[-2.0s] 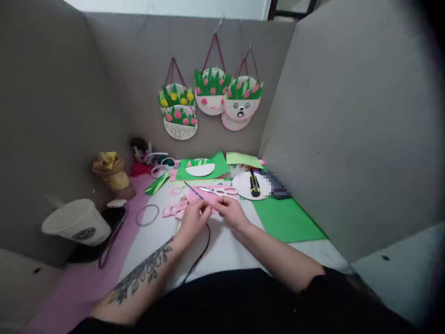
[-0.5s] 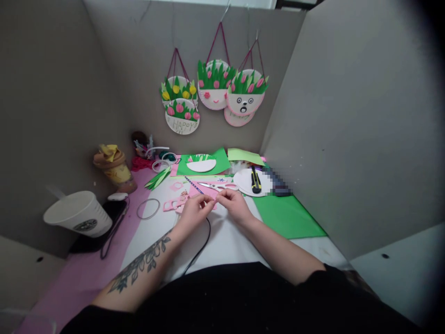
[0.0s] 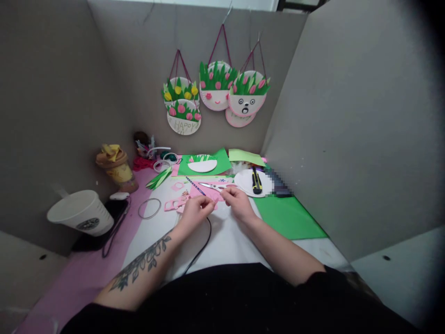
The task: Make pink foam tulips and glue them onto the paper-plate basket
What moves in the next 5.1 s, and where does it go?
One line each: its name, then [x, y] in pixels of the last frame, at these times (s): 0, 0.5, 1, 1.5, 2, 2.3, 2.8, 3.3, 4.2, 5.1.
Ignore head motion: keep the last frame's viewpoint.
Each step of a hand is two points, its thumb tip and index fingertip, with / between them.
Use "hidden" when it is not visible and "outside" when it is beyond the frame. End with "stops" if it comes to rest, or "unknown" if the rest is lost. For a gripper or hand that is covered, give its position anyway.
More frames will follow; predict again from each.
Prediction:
left hand: [214, 202]/[213, 209] [207, 207]/[215, 207] [206, 211]/[213, 211] [206, 209]/[212, 210] [205, 209]/[211, 209] [205, 209]/[211, 210] [205, 210]/[211, 209] [209, 208]/[211, 209] stops
right hand: [220, 192]/[222, 198] [223, 194]/[223, 195] [220, 201]/[217, 202] [219, 202]/[213, 200] [218, 202]/[214, 199] [218, 202]/[215, 199] [218, 202]/[214, 200] [217, 203]/[214, 200] [220, 202]/[215, 200] [222, 205]/[218, 203]

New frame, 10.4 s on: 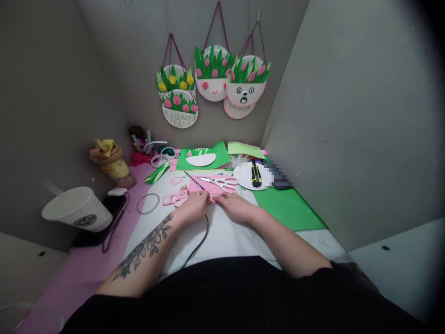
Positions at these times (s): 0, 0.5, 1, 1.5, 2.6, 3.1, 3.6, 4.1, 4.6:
right hand: [220, 204]/[212, 199] [222, 204]/[215, 201] [222, 204]/[215, 203] [221, 204]/[214, 201] [224, 204]/[212, 201] [224, 204]/[212, 201] [225, 204]/[212, 201] [225, 204]/[212, 201] [229, 201]/[216, 197]

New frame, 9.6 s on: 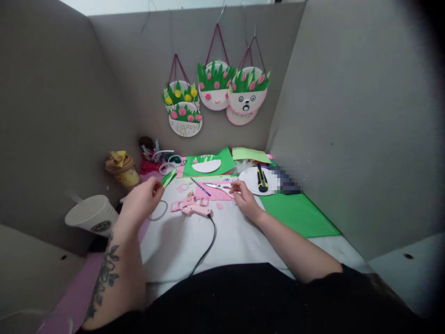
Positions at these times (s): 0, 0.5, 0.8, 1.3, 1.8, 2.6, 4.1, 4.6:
thin roll of tape: [158, 210] [162, 204] [193, 193] [208, 210] [209, 209] [210, 210] [164, 202] [155, 206]
left hand: [164, 190]/[162, 190] [161, 209]/[159, 212] [192, 202]/[189, 208] [209, 214]/[207, 219] [210, 215]/[209, 218] [210, 213]/[211, 220] [163, 198]/[163, 199] [199, 216]/[205, 212]
right hand: [235, 193]/[232, 186] [233, 195]/[229, 190] [221, 206]/[214, 200] [216, 210]/[210, 206] [219, 211]/[212, 212] [220, 209]/[216, 210] [214, 215]/[211, 203] [210, 220]/[205, 213]

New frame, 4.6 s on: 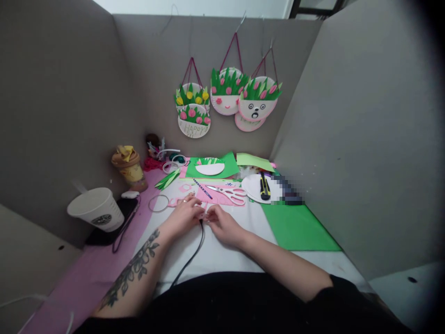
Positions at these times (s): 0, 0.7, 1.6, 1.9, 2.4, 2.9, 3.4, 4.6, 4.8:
small pink foam tulip piece: [221, 209] [221, 210] [221, 205] [222, 203] [223, 204] [227, 199] stops
pink hot glue gun: [193, 210] [182, 204] stops
left hand: [200, 217]/[206, 213] [206, 208]/[211, 206] [215, 204]/[214, 207] [219, 201]/[217, 206] [224, 201]/[222, 208] [226, 204]/[223, 202] [226, 199]/[225, 196] [225, 201]/[227, 202] [225, 202]/[228, 203]
right hand: [211, 223]/[207, 215] [229, 209]/[222, 204] [230, 211]/[223, 203] [224, 202]/[227, 196] [223, 202]/[227, 196] [227, 202]/[230, 194] [229, 207]/[226, 204] [225, 199]/[228, 202] [226, 199]/[228, 202]

